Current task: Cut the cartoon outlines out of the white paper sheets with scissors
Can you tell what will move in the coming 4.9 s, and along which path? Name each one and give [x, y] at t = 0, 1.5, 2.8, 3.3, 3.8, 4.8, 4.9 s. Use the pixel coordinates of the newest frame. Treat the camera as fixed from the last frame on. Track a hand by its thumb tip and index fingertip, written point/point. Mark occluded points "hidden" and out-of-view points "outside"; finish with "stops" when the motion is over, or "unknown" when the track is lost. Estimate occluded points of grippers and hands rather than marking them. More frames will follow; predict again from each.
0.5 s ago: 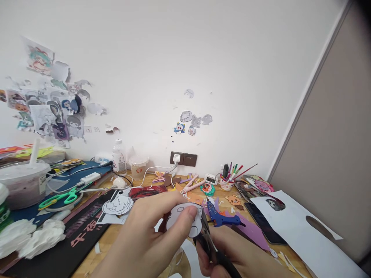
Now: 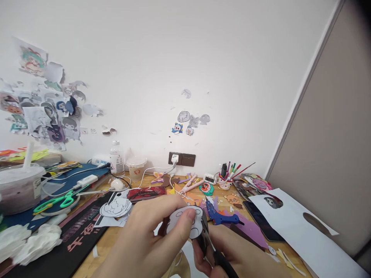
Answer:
black-handled scissors: [211, 246] [212, 247] [214, 240] [217, 242] [216, 239] [229, 198] [226, 197]
small white cartoon cutout: [188, 222] [190, 223] [201, 223] [202, 224] [198, 221] [206, 192] [201, 188]
left hand: [190, 210]/[185, 229] [190, 212]/[190, 230] [196, 218]/[190, 253] [196, 217]/[191, 248] [192, 213]/[181, 241] [204, 191]/[205, 196] [201, 187]/[200, 188]
right hand: outside/[207, 269] outside/[210, 272] outside/[206, 261] [197, 267]/[203, 263] outside/[209, 270] [207, 199]/[211, 191] [202, 197]/[207, 189]

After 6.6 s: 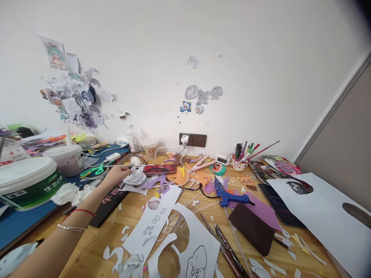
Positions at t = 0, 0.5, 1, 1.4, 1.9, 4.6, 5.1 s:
black-handled scissors: hidden hidden [256, 168] [205, 212] [212, 206] hidden hidden
white paper sheet with cartoon outline: [188, 247] [188, 247] [188, 247] [188, 247] [192, 267] [188, 191] [183, 192]
left hand: [132, 167]/[131, 168] [136, 170]/[134, 169] [181, 236]/[174, 231] [172, 223]/[169, 223] [157, 202]/[160, 196] [216, 181]/[224, 170] unknown

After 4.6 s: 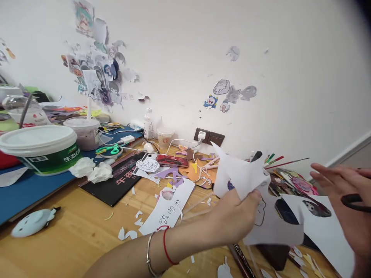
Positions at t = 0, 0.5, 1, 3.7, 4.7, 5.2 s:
black-handled scissors: hidden hidden [329, 197] [271, 219] [279, 226] [294, 237]
white paper sheet with cartoon outline: [255, 201] [248, 205] [241, 209] [245, 180] [245, 180] [241, 177]

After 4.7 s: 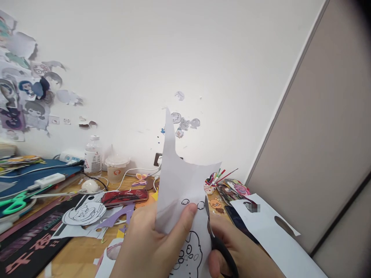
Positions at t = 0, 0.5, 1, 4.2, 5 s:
black-handled scissors: [214, 242] [217, 249] [209, 244] hidden [202, 259]
white paper sheet with cartoon outline: [184, 208] [180, 207] [180, 214] outside [149, 258]
left hand: [194, 205]/[184, 233] [194, 203]/[191, 237] [192, 212]/[183, 239] [167, 242]/[145, 256] [171, 195]/[144, 212]
right hand: [193, 261]/[190, 250] [212, 271]/[183, 255] outside/[195, 269] unknown

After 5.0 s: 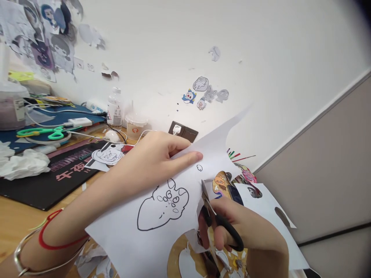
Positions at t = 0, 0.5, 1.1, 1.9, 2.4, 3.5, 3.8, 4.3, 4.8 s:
black-handled scissors: [213, 218] [221, 225] [222, 228] [217, 222] [217, 216] [216, 222] [227, 210] [213, 200] [212, 204]
white paper sheet with cartoon outline: [171, 201] [171, 205] [176, 199] [185, 191] [188, 195] [181, 196] [179, 193] [176, 189] [176, 195]
left hand: [197, 155]/[169, 162] [203, 169]/[173, 174] [204, 169]/[180, 179] [199, 149]/[178, 166] [205, 152]/[191, 166] [203, 148]/[185, 169] unknown
right hand: [202, 246]/[210, 235] [210, 266]/[225, 241] [202, 241]/[236, 242] [198, 246]/[208, 232] [196, 237]/[209, 233] [198, 248]/[210, 238] [212, 239]/[219, 228] [203, 218]/[203, 216] [202, 228]/[206, 224]

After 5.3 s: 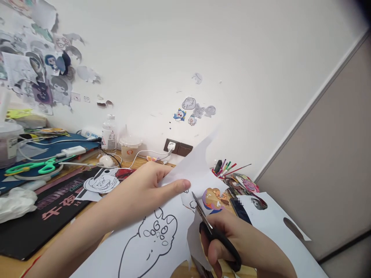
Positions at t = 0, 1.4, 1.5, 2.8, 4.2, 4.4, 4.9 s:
black-handled scissors: [208, 225] [205, 241] [205, 245] [215, 193] [201, 215] [203, 206] [245, 191]
white paper sheet with cartoon outline: [165, 224] [155, 235] [153, 239] [188, 166] [217, 200] [210, 190] [181, 227]
small paper scrap with two drawn circles: hidden [180, 226] [179, 232] [212, 175] [191, 189] [192, 183] [198, 179]
left hand: [189, 184]/[167, 198] [190, 202]/[161, 211] [190, 205]/[160, 213] unknown
right hand: [198, 261]/[210, 260] outside/[209, 264] outside/[212, 270] [197, 188]/[203, 200] [191, 235]/[194, 239] [192, 218]/[200, 229] [225, 182]/[222, 185]

